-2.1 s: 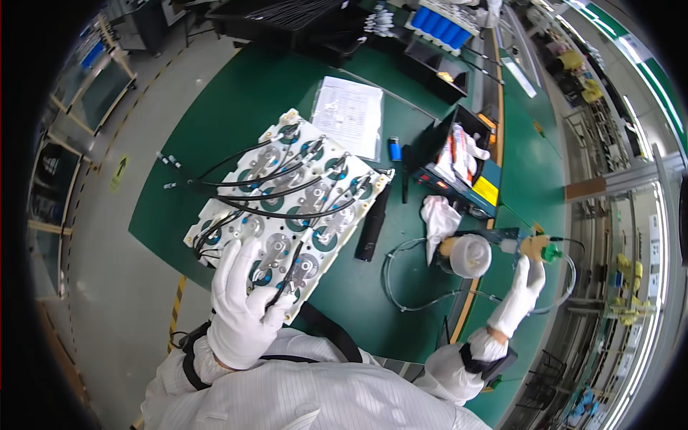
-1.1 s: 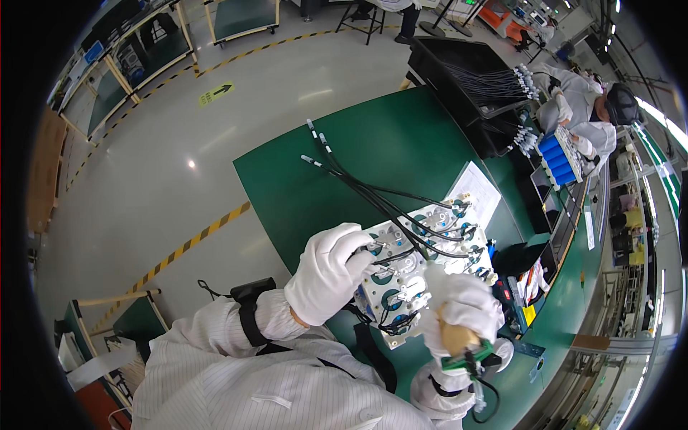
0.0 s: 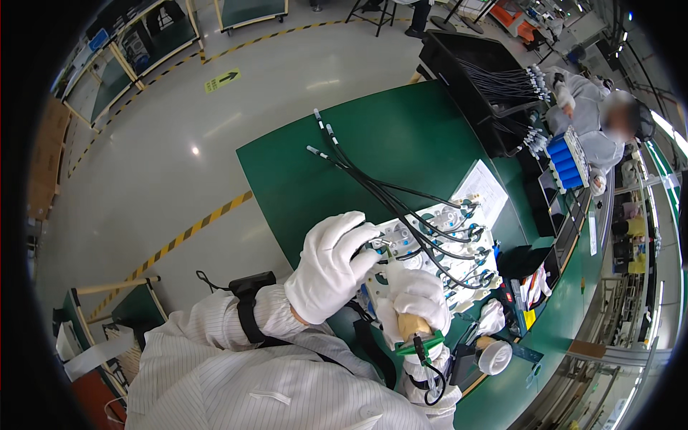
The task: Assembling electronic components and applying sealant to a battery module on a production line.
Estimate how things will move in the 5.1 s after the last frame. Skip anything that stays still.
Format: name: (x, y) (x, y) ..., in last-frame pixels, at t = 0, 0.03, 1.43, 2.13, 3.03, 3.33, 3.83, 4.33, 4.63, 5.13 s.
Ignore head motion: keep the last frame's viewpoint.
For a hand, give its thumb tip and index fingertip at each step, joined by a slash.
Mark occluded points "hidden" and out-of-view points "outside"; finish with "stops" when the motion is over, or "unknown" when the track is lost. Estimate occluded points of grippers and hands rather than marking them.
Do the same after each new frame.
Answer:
sealant dispenser syringe with green cap and tan tape: (411, 320) (411, 321) (412, 350) (443, 369) (415, 375) (414, 375) (483, 368) (465, 354) (465, 356) (474, 358)
left hand: (365, 267)/(372, 257) (365, 267)/(372, 257) (370, 266)/(386, 257) (392, 336)/(395, 311) (369, 332)/(382, 323) (370, 331)/(381, 323) (377, 325)/(383, 319) (373, 325)/(380, 318) (369, 325)/(376, 319) (378, 326)/(380, 321)
right hand: (376, 302)/(396, 304) (376, 301)/(397, 304) (374, 330)/(403, 339) (404, 360)/(444, 363) (378, 360)/(414, 366) (376, 357)/(409, 365) (479, 369)/(489, 354) (456, 349)/(462, 334) (458, 353)/(463, 337) (468, 344)/(479, 330)

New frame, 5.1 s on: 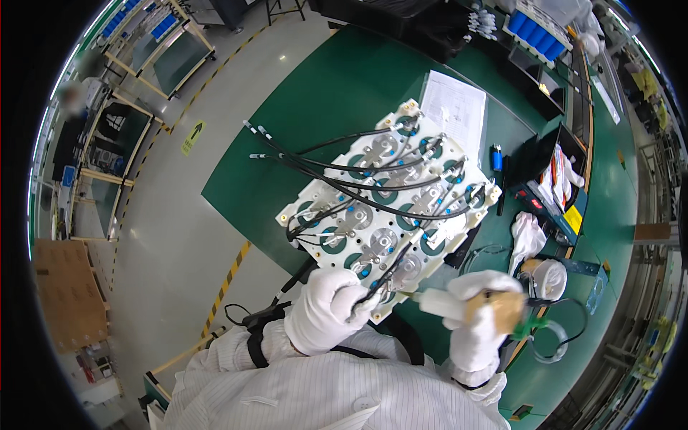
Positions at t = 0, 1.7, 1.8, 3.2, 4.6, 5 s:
sealant dispenser syringe with green cap and tan tape: (486, 312) (441, 152) (437, 157) (433, 205) (433, 251) (387, 236)
left hand: (371, 300)/(362, 295) (380, 322)/(378, 311) (380, 323)/(378, 313) (385, 331)/(377, 324) (375, 317)/(373, 303) (373, 315)/(375, 305)
right hand: (466, 297)/(487, 270) (421, 124)/(420, 124) (420, 132)/(419, 130) (390, 226)/(402, 205) (404, 262)/(397, 254) (368, 263)/(356, 247)

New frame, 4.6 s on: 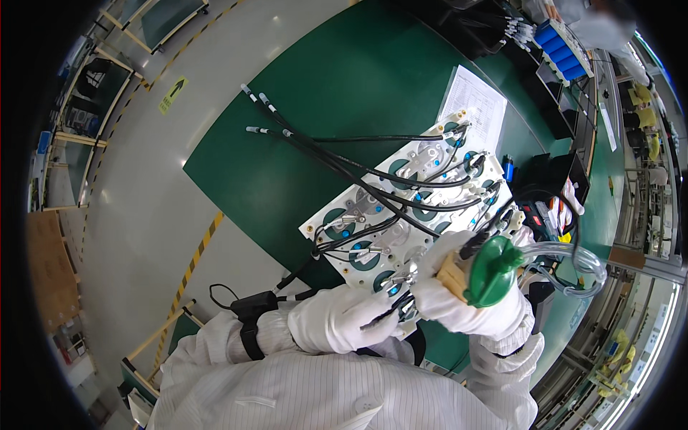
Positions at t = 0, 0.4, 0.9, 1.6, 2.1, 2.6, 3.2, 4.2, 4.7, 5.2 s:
battery module with blue cells, white frames and black cables: (411, 220) (411, 220) (411, 220) (411, 220) (411, 220) (411, 220) (414, 214) (402, 239) (382, 148) (382, 144)
sealant dispenser syringe with green cap and tan tape: (464, 273) (437, 266) (402, 268) (607, 326) (611, 379) (597, 319) (585, 312) stops
left hand: (387, 325)/(387, 312) (384, 322)/(390, 314) (392, 320)/(404, 299) (303, 190)/(290, 144) (335, 167)/(327, 154) (293, 202)/(281, 191) (308, 289)/(306, 251) (324, 292)/(294, 191) (294, 122)/(285, 124) (312, 220)/(285, 172)
right hand: (425, 275)/(421, 268) (401, 283)/(390, 267) (409, 273)/(397, 255) (631, 326)/(635, 302) (622, 366)/(623, 363) (607, 305)/(602, 302) (504, 225)/(495, 207) (454, 257)/(467, 243) (457, 148)/(462, 163) (434, 203)/(451, 187)

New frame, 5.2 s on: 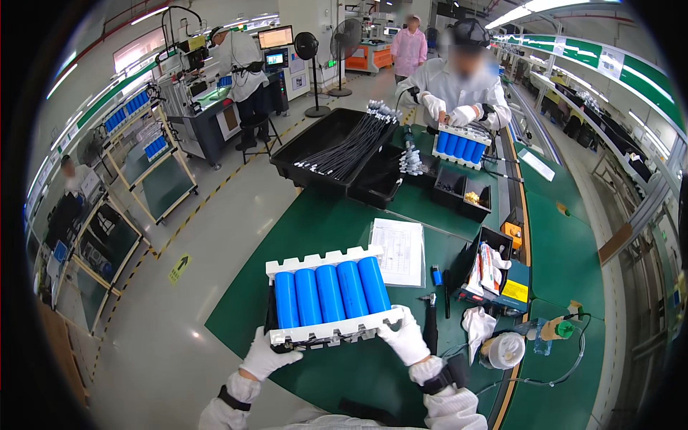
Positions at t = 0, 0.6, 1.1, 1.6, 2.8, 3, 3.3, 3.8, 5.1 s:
battery module with blue cells, white frames and black cables: (329, 297) (342, 370) (346, 333) stops
left hand: (298, 355)/(277, 327) (289, 401)/(282, 389) (292, 333)/(287, 342) (264, 265)/(254, 253) (341, 307)/(341, 302) (341, 308)/(343, 303) (345, 312)/(348, 305) (341, 309)/(344, 303) (342, 303)/(342, 279)
right hand: (377, 324)/(390, 309) (385, 407)/(400, 401) (396, 312)/(398, 327) (403, 282)/(412, 270) (371, 299)/(357, 289) (370, 300)/(359, 295) (375, 299)/(368, 286) (372, 295)/(376, 282) (313, 371)/(330, 375)

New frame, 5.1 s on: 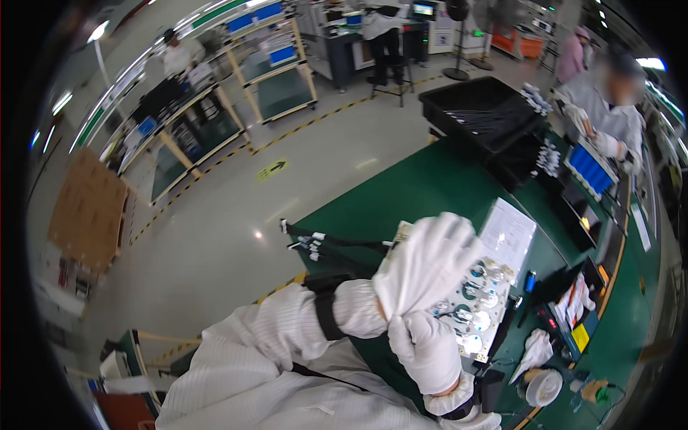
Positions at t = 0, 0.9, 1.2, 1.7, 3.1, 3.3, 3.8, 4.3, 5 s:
left hand: (457, 264)/(470, 240) (388, 319)/(389, 327) (450, 278)/(457, 265) (460, 297)/(464, 275) (444, 274)/(449, 264) (445, 271)/(448, 265) (455, 266)/(450, 262) (375, 229)/(372, 224) (382, 245)/(377, 247)
right hand: (396, 322)/(411, 333) (368, 348)/(367, 311) (507, 301)/(515, 283) (473, 299)/(490, 279) (454, 287)/(462, 280) (453, 284)/(460, 281) (461, 278)/(465, 278) (489, 303)/(498, 289) (475, 285)/(502, 273)

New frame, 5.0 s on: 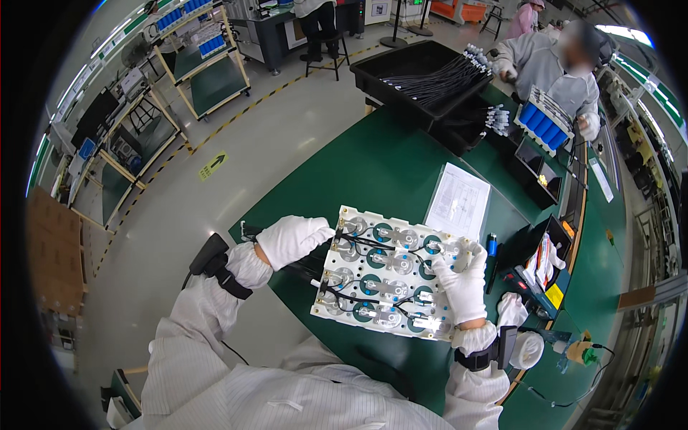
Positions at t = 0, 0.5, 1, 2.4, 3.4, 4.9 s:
left hand: (329, 233)/(324, 235) (366, 253)/(360, 224) (411, 302)/(421, 258) (404, 299)/(412, 244) (407, 298)/(404, 292) (385, 305)/(392, 295)
right hand: (435, 261)/(463, 245) (450, 274)/(458, 256) (429, 286)/(429, 267) (443, 281)/(437, 264) (430, 303)/(445, 285) (432, 294)/(450, 270)

